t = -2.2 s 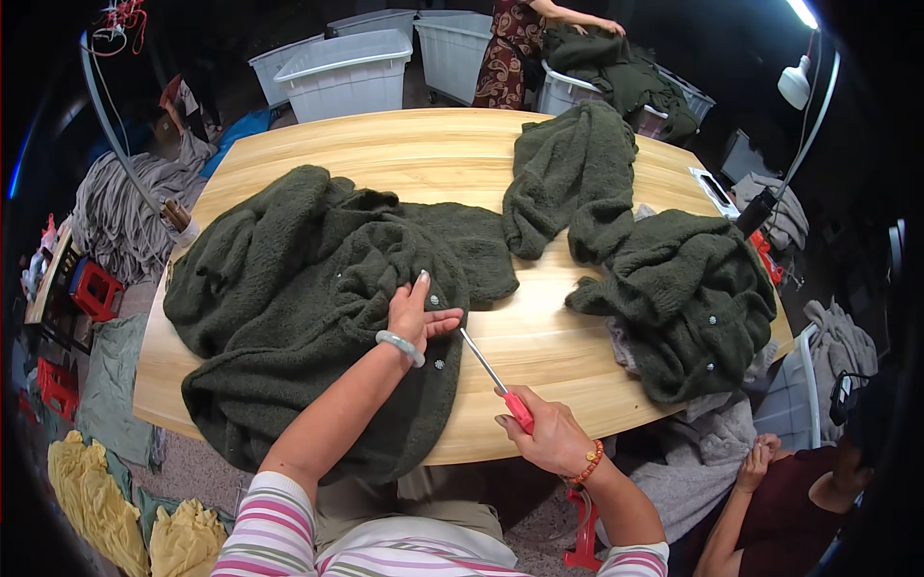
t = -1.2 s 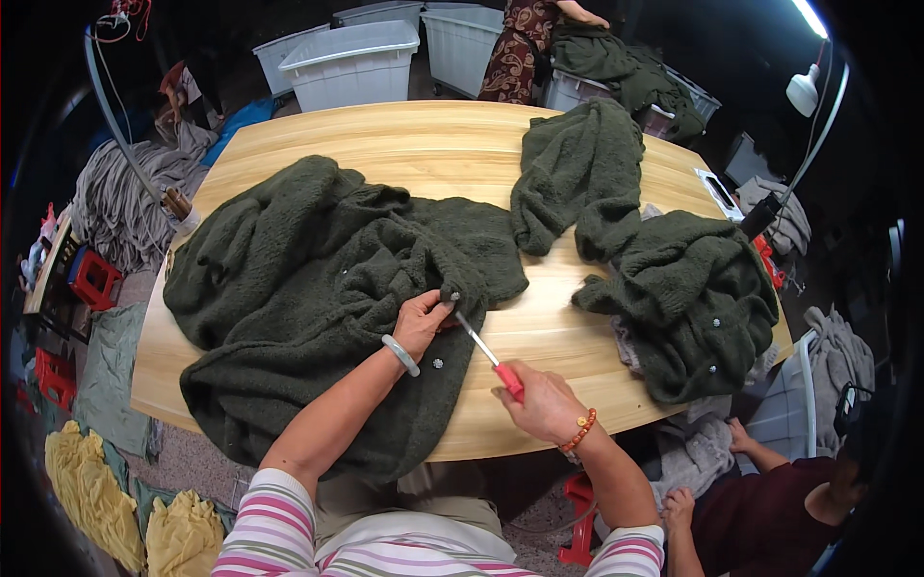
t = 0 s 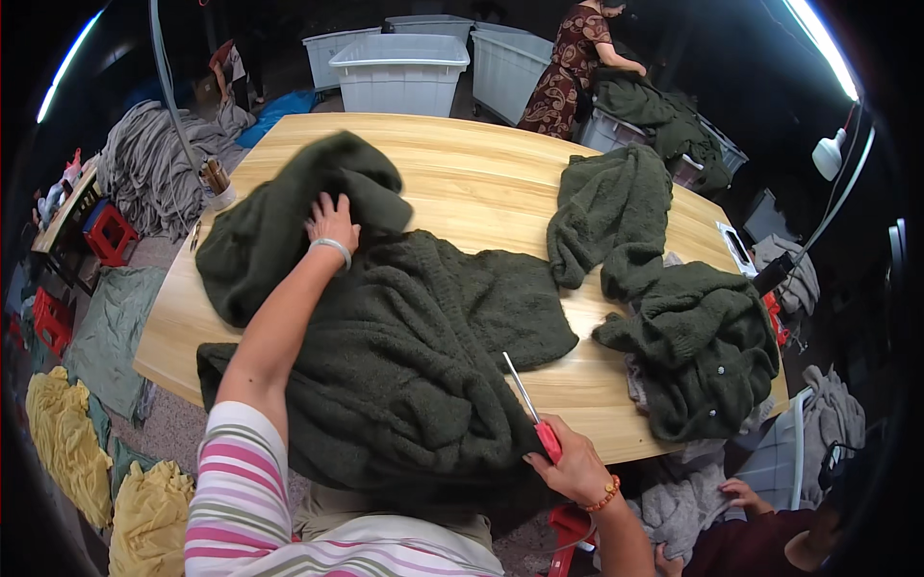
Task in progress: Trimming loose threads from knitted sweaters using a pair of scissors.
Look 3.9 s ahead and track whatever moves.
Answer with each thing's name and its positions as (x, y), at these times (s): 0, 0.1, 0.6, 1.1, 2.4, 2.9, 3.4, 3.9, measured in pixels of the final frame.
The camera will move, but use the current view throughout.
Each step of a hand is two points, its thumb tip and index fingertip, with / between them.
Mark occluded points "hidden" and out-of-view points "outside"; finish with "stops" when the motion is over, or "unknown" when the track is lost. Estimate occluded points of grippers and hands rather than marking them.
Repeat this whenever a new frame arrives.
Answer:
red-handled tool with metal tip: (540, 426) (543, 428) (598, 402) (794, 271) (397, 275) (647, 274) (605, 422) (473, 457)
dark green knitted sweater: (404, 368) (406, 367) (426, 372) (551, 199) (512, 335) (512, 361) (509, 369) (515, 362)
left hand: (360, 233)/(351, 205) (369, 239)/(355, 202) (416, 235)/(426, 223) outside (434, 480)/(465, 450) (405, 471)/(403, 419) (416, 393)/(423, 383) (419, 392)/(420, 389)
right hand: (527, 459)/(536, 420) (531, 461)/(539, 423) (579, 432)/(587, 392) (758, 281)/(780, 239) (396, 297)/(411, 279) (629, 291)/(639, 271) (588, 442)/(599, 411) (467, 473)/(478, 449)

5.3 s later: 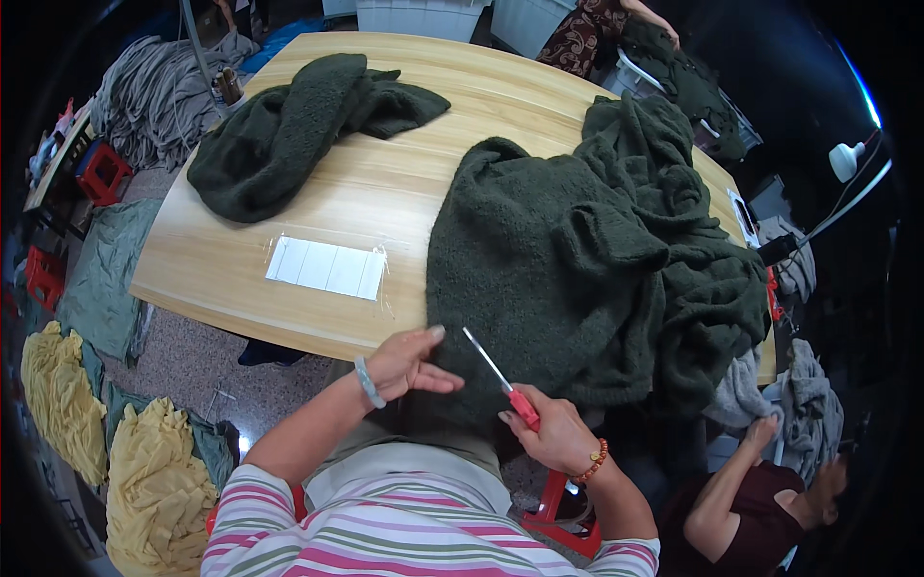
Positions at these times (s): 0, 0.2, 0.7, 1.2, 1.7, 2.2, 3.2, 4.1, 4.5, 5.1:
red-handled tool with metal tip: (515, 398) (525, 412) (503, 450) (514, 474) (504, 465) (520, 440) (629, 340) (644, 175) (599, 168) (586, 235)
dark green knitted sweater: (537, 281) (536, 278) (533, 283) (530, 283) (529, 285) (535, 275) (416, 95) (318, 133) (314, 140) (337, 136)
dark green knitted sweater: (640, 141) (640, 141) (640, 141) (640, 141) (640, 141) (640, 141) (640, 141) (651, 155) (631, 149) (611, 149)
left hand: (440, 330)/(449, 347) (444, 364)/(452, 376) (438, 360)/(442, 376) (436, 373)/(445, 377) (420, 361)/(434, 357) (449, 366)/(454, 322) (249, 1)/outside (347, 218)/(348, 180) (344, 221)/(345, 184) (360, 189)/(332, 135)
right hand: (506, 420)/(512, 392) (519, 431)/(522, 401) (505, 468)/(504, 442) (516, 492)/(514, 463) (506, 483)/(503, 456) (521, 457)/(523, 428) (613, 352)/(615, 335) (628, 167)/(633, 174) (598, 173)/(599, 175) (586, 249)/(582, 228)

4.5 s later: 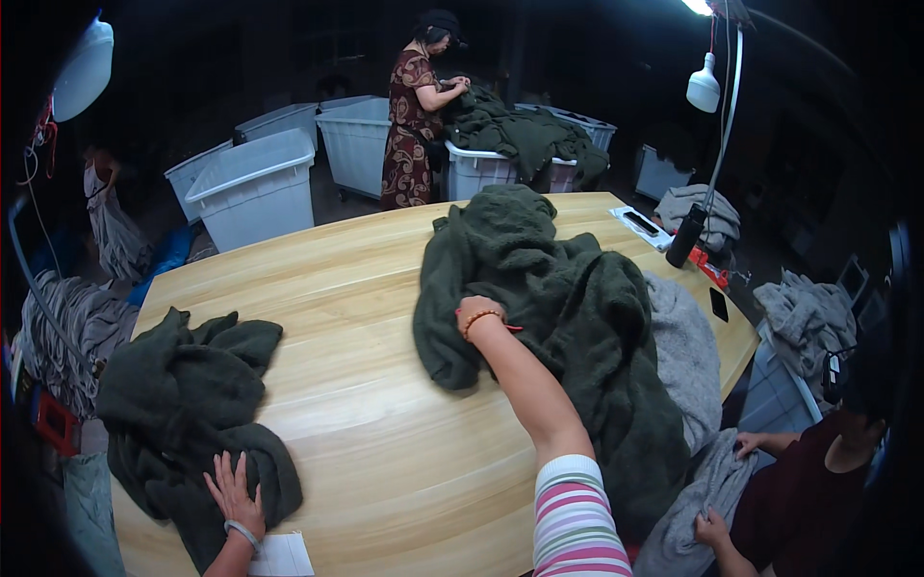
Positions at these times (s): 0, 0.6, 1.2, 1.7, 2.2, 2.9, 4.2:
red-handled tool with metal tip: (465, 309) (475, 411) (538, 464) (581, 503) (657, 461) (615, 413) (586, 473)
dark green knitted sweater: (195, 426) (205, 430) (199, 414) (491, 257) (635, 362) (647, 344) (647, 344)
dark green knitted sweater: (137, 433) (137, 433) (164, 355) (335, 372) hidden hidden hidden
dark green knitted sweater: (476, 288) (413, 385) (633, 485) (633, 485) (633, 485) (450, 333) (207, 381)
dark green knitted sweater: (614, 368) (614, 368) (614, 368) (614, 368) (558, 392) (501, 412) (392, 469)
left hand: (258, 491)/(240, 457) (250, 469)/(196, 438) (126, 388)/(147, 383) outside (561, 270)/(548, 255) (406, 358)/(405, 359) (398, 531)/(413, 518)
right hand: (466, 316)/(469, 314) (482, 425)/(468, 404) (536, 482)/(531, 452) (574, 528)/(565, 496) (646, 472)/(649, 448) (606, 427)/(613, 395) (579, 495)/(576, 466)

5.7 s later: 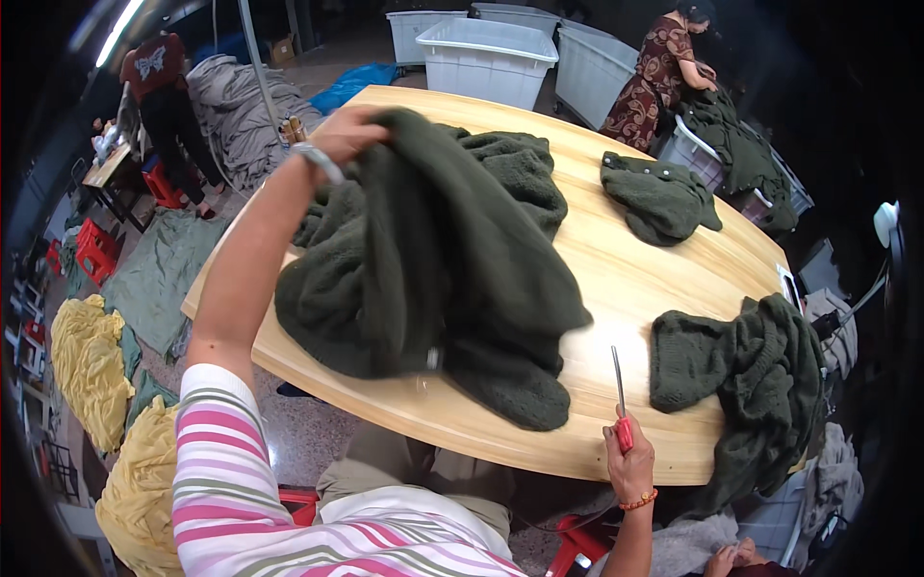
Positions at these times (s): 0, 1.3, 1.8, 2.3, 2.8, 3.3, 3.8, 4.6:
red-handled tool with metal tip: (624, 424) (517, 249) (459, 435) (467, 484) (468, 486) (463, 482) (455, 482) (467, 490)
dark green knitted sweater: (433, 274) (402, 295) (402, 301) (398, 304) (397, 308) (393, 302) stops
left hand: (390, 133)/(403, 124) (375, 361)/(366, 311) (383, 374)/(383, 336) (379, 393)/(384, 363) (396, 429)/(385, 404) (385, 428)/(382, 416) (377, 433)/(373, 427) (350, 451)/(329, 425)
right hand: (608, 433)/(621, 409) (510, 267)/(525, 269) (460, 453)/(469, 438) (469, 502)/(479, 485) (470, 500)/(472, 486) (466, 496)/(469, 481) (461, 498)/(466, 483) (466, 505)/(469, 490)

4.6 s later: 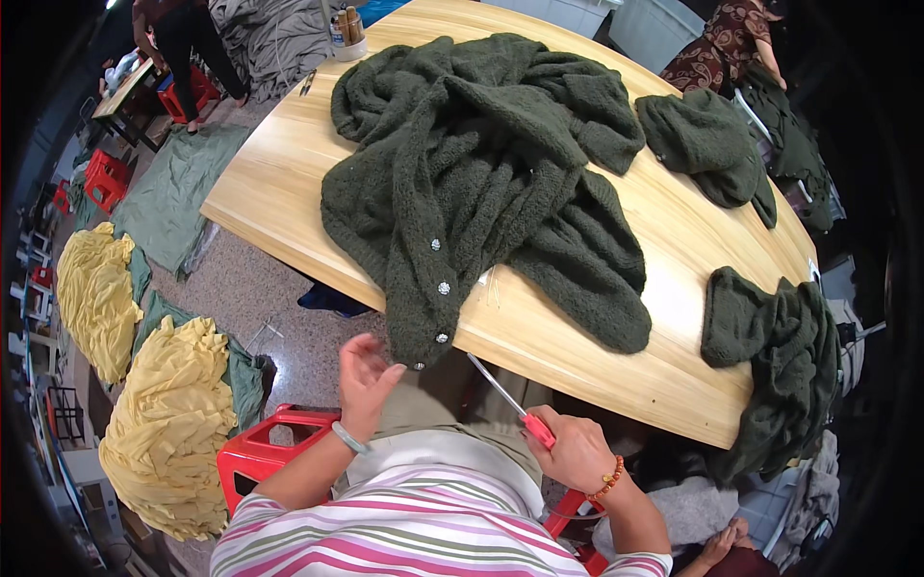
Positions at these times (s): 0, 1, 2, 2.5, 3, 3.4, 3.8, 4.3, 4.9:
red-handled tool with metal tip: (530, 421) (490, 446) (507, 424) (509, 398) (518, 387) (507, 368) (501, 357) (518, 383) (519, 387)
left hand: (399, 370)/(375, 338) (416, 384)/(426, 356) (427, 338)/(430, 321) (427, 320)/(424, 317) (435, 296)/(430, 280) (435, 278)/(421, 268) (434, 283)/(412, 280) (441, 309)/(438, 293) (443, 349)/(454, 301)
right hand: (528, 438)/(531, 421) (493, 459)/(505, 452) (507, 438)/(512, 426) (512, 412)/(521, 403) (512, 403)/(522, 391) (510, 381)/(522, 372) (497, 378)/(512, 368) (519, 395)/(531, 388) (517, 405)/(529, 392)

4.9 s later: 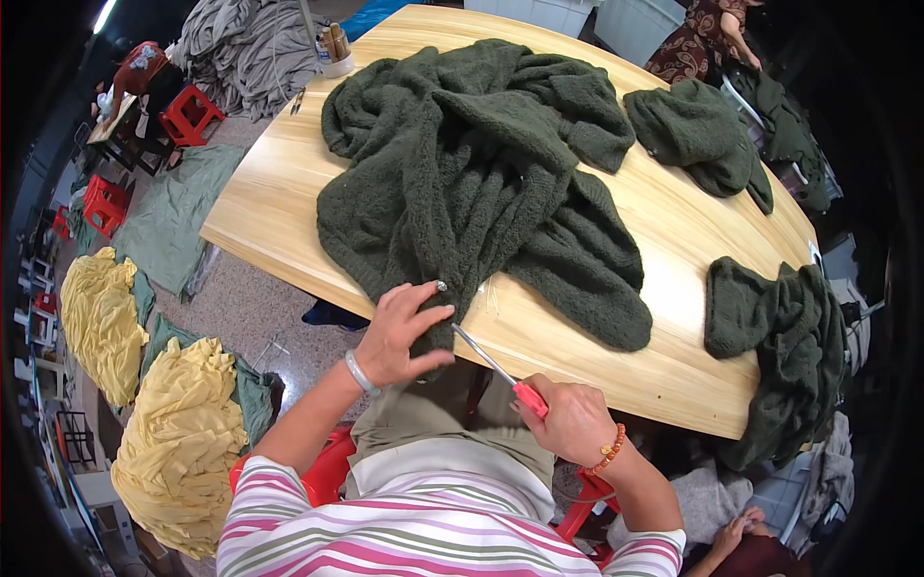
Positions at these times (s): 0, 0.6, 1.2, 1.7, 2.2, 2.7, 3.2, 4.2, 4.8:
red-handled tool with metal tip: (521, 391) (544, 391) (677, 385) (642, 348) (676, 318) (686, 205) (702, 322) (647, 247) (654, 345)
dark green knitted sweater: (465, 213) (461, 220) (525, 256) (511, 260) (580, 297) (548, 253) (539, 251) (542, 280) (566, 285)
left hand: (444, 358)/(452, 310) (413, 233)/(378, 176) (582, 361)/(606, 332) (351, 165)/(344, 164) (558, 411)/(576, 397) (463, 272)/(491, 255) (506, 378)/(509, 351) (498, 362)/(504, 337) (575, 305)/(580, 299)
right hand: (520, 409)/(532, 396) (538, 408)/(540, 393) (652, 396)/(652, 371) (624, 360)/(621, 349) (651, 332)/(670, 306) (674, 221)/(675, 223) (683, 326)/(685, 329) (638, 249)/(644, 257) (640, 362)/(646, 351)

